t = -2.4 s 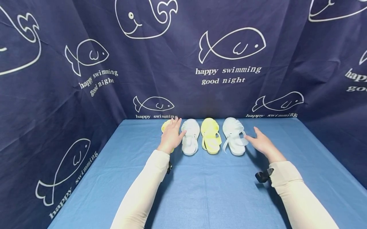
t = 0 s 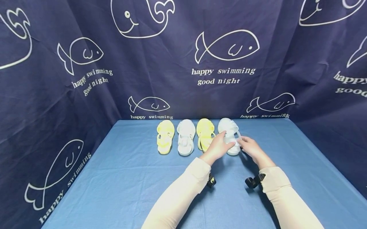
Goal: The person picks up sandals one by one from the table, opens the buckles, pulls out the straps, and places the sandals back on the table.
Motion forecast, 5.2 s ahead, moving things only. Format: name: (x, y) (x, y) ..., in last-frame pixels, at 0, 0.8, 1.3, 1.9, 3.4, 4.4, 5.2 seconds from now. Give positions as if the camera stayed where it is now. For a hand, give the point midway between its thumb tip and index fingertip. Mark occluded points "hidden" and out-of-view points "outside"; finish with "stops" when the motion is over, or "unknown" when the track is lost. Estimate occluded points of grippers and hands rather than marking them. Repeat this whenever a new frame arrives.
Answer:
pale blue strap sandal: (229, 135) (230, 135) (230, 136) (230, 136) (231, 139) (232, 141) (233, 143)
left hand: (233, 136) (233, 139) (235, 142) (235, 142) (236, 146) (236, 148) (236, 150)
right hand: (243, 138) (243, 141) (242, 141) (243, 142) (246, 145) (247, 148) (248, 150)

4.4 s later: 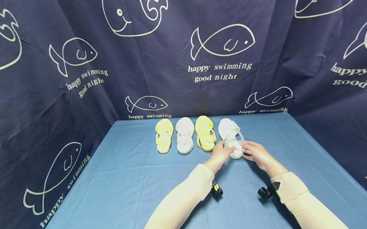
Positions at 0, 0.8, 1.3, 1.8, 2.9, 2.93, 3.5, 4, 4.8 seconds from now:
pale blue strap sandal: (231, 138) (232, 140) (232, 141) (233, 142) (234, 146) (234, 146) (234, 147) stops
left hand: (235, 145) (236, 147) (236, 148) (237, 150) (240, 155) (240, 155) (240, 156) (238, 158) (239, 159)
right hand: (246, 144) (247, 146) (248, 148) (248, 149) (249, 154) (249, 154) (250, 155) (251, 157) (252, 158)

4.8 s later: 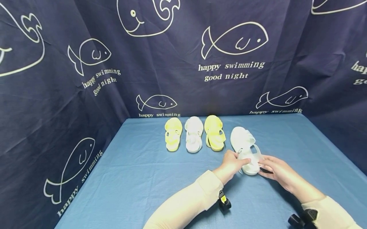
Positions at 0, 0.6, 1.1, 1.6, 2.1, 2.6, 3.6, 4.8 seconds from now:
left hand: (249, 160) (248, 159) (247, 158) (247, 158) (245, 157) (244, 158) (241, 156) (243, 153)
right hand: (263, 160) (260, 152) (253, 139) (247, 137) (244, 145) (247, 150) stops

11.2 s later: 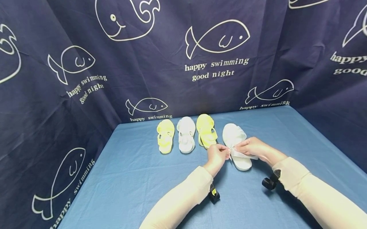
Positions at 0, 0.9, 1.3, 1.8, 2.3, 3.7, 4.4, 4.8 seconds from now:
left hand: (234, 151) (234, 146) (237, 143) (235, 145) (234, 148) (235, 141) (229, 130) (235, 138)

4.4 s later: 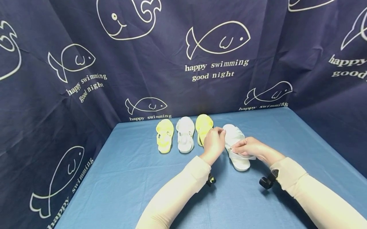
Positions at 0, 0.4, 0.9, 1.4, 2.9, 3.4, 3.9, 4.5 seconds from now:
left hand: (228, 130) (234, 139) (239, 148) (240, 148) (237, 149) stops
right hand: (235, 150) (235, 150) (237, 149) (238, 147) (240, 147) (243, 144) (237, 146) (237, 149)

